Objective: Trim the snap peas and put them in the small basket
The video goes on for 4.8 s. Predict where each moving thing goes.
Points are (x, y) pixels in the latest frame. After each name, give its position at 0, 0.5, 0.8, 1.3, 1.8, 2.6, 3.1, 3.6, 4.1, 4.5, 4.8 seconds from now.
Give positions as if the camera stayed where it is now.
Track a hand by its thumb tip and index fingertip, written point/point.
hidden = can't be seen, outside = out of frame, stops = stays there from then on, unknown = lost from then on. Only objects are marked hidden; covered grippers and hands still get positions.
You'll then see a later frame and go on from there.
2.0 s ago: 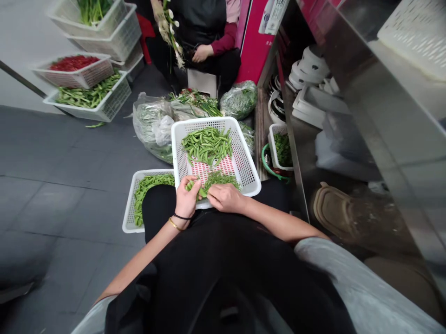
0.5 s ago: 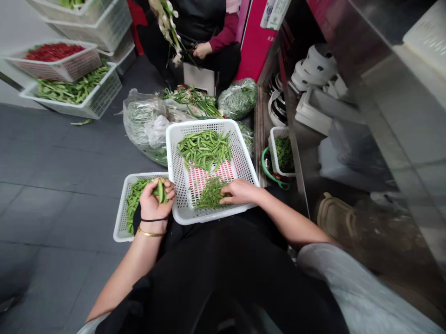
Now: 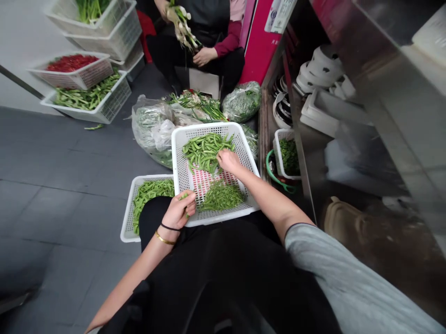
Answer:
handful of green snap peas: (185, 199) (185, 215) (189, 193) (198, 219) (184, 200) (165, 195) (187, 206) (195, 219) (201, 218) (196, 220) (190, 214)
green snap pea pod: hidden hidden (205, 182) (209, 205) (202, 200) hidden hidden hidden hidden hidden hidden
green snap pea pod: hidden hidden hidden hidden hidden hidden hidden (205, 204) (212, 208) (211, 213) (204, 204)
left hand: (195, 194)/(192, 198) (197, 203)/(194, 206) (202, 188)/(201, 187) (210, 206)/(209, 210) (199, 194)/(193, 197) (163, 187)/(169, 188) (199, 192)/(199, 194) (209, 210)/(212, 206) (214, 207)/(214, 207) (211, 214)/(215, 211) (203, 203)/(204, 200)
right hand: (219, 157)/(220, 158) (216, 158)/(215, 159) (213, 185)/(214, 191) (212, 198)/(217, 202) (221, 195)/(220, 186) (225, 200)/(228, 194) (223, 165)/(225, 168) (218, 204)/(214, 202) (209, 194)/(212, 194) (215, 197)/(217, 198) (228, 190)/(229, 194)

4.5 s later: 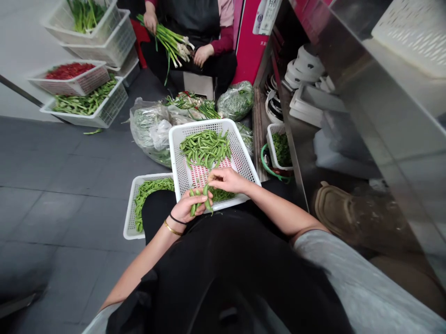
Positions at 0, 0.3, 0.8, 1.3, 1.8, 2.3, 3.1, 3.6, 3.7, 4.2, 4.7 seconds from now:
handful of green snap peas: (194, 204) (188, 199) (192, 197) (167, 177) (169, 183) (186, 195) (193, 195) (187, 208) (190, 201) (180, 193) (188, 188)
green snap pea pod: (207, 198) (201, 190) (202, 190) hidden hidden hidden hidden hidden hidden hidden hidden
green snap pea pod: hidden hidden hidden hidden (196, 175) (200, 188) (204, 185) (200, 198) (200, 187) hidden hidden
left hand: (207, 198)/(211, 196) (200, 189)/(201, 187) (199, 197)/(198, 185) (180, 173)/(179, 170) (184, 180)/(183, 179) (195, 182)/(199, 179) (206, 192)/(206, 191) (201, 201)/(207, 203) (199, 191)/(204, 194) (181, 179)/(182, 179) (197, 187)/(195, 179)
right hand: (211, 183)/(213, 185) (222, 176)/(223, 180) (210, 192)/(215, 196) (209, 178)/(206, 180) (195, 175)/(195, 177) (217, 175)/(211, 171) (199, 178)/(203, 186) (204, 194)/(207, 197) (202, 187)/(204, 189) (220, 183)/(220, 186) (204, 195)/(210, 203)

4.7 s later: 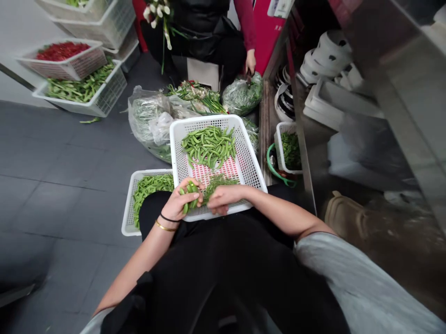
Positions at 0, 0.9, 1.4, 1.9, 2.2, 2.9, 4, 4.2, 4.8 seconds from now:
handful of green snap peas: (189, 196) (196, 196) (201, 206) (197, 204) (197, 195) (189, 192) (194, 195) (189, 194) (197, 200)
green snap pea pod: hidden (208, 192) (211, 204) (212, 194) (206, 183) hidden hidden hidden hidden
left hand: (200, 195)/(197, 185) (207, 185)/(203, 184) (214, 199)/(211, 195) (213, 203)/(212, 199) (206, 186)/(204, 189) (190, 174)/(192, 184) (202, 188)/(205, 178) (199, 183)/(200, 182) (208, 188)/(203, 186)
right hand: (206, 202)/(212, 209) (210, 197)/(214, 198) (217, 203)/(220, 206) (214, 197)/(219, 197) (210, 181)/(213, 190) (202, 191)/(201, 190) (223, 157)/(225, 156) (221, 154)/(222, 154) (211, 190)/(215, 191)

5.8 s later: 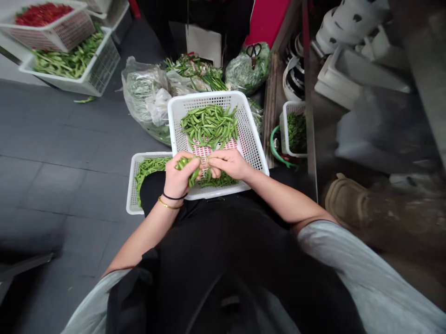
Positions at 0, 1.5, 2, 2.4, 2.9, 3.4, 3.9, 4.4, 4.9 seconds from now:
handful of green snap peas: (187, 170) (174, 183) (185, 184) (194, 172) (195, 182) (184, 171) (202, 180) (117, 171) hidden
green snap pea pod: hidden hidden (212, 168) (215, 166) (202, 189) (201, 165) hidden hidden hidden
left hand: (197, 161)/(194, 162) (184, 176)/(185, 170) (197, 177)/(197, 174) (208, 165)/(203, 165) (206, 178)/(207, 180) (196, 162)/(195, 161) (207, 182)/(207, 182) (119, 153)/(121, 159) unknown
right hand: (212, 160)/(211, 170) (226, 160)/(223, 159) (216, 171)/(214, 167) (217, 170)/(213, 164) (210, 172)/(211, 173) (233, 157)/(235, 158) (210, 177)/(216, 178) (219, 164)/(222, 165) (225, 170)/(227, 171)

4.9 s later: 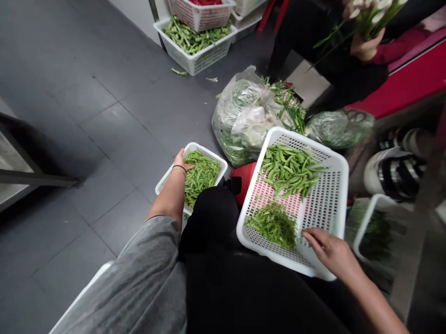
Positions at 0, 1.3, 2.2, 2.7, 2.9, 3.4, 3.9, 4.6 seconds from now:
green snap pea pod: hidden (297, 224) (317, 247) (313, 231) (309, 237) (289, 209) (279, 216) (298, 251)
right hand: (308, 238)/(304, 237) (299, 228)/(297, 233) (328, 235)/(324, 236) (323, 240)/(316, 231) (315, 238)/(307, 239) (315, 234)/(309, 234) (300, 191)/(300, 192) (316, 264)/(311, 262)

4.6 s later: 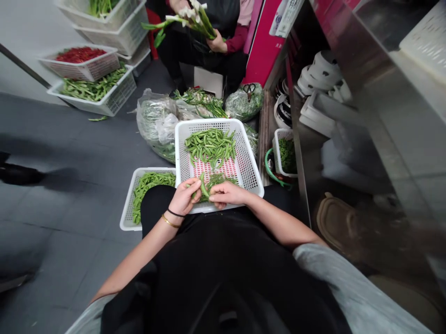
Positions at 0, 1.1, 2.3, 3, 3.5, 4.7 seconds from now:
green snap pea pod: (193, 194) (182, 185) (177, 176) (172, 174) (188, 186) (194, 185)
green snap pea pod: (203, 186) (198, 180) (180, 175) (175, 178) hidden hidden
green snap pea pod: hidden hidden hidden hidden (202, 171) (207, 190)
left hand: (202, 182)/(202, 187) (197, 180)/(193, 178) (176, 160)/(179, 168) (168, 161)/(176, 162) (195, 172)/(198, 175) (208, 184)/(205, 176)
right hand: (210, 195)/(214, 197) (211, 186)/(214, 189) (209, 170)/(210, 169) (206, 175)/(206, 174) (207, 175)/(205, 177) (225, 182)/(225, 187)

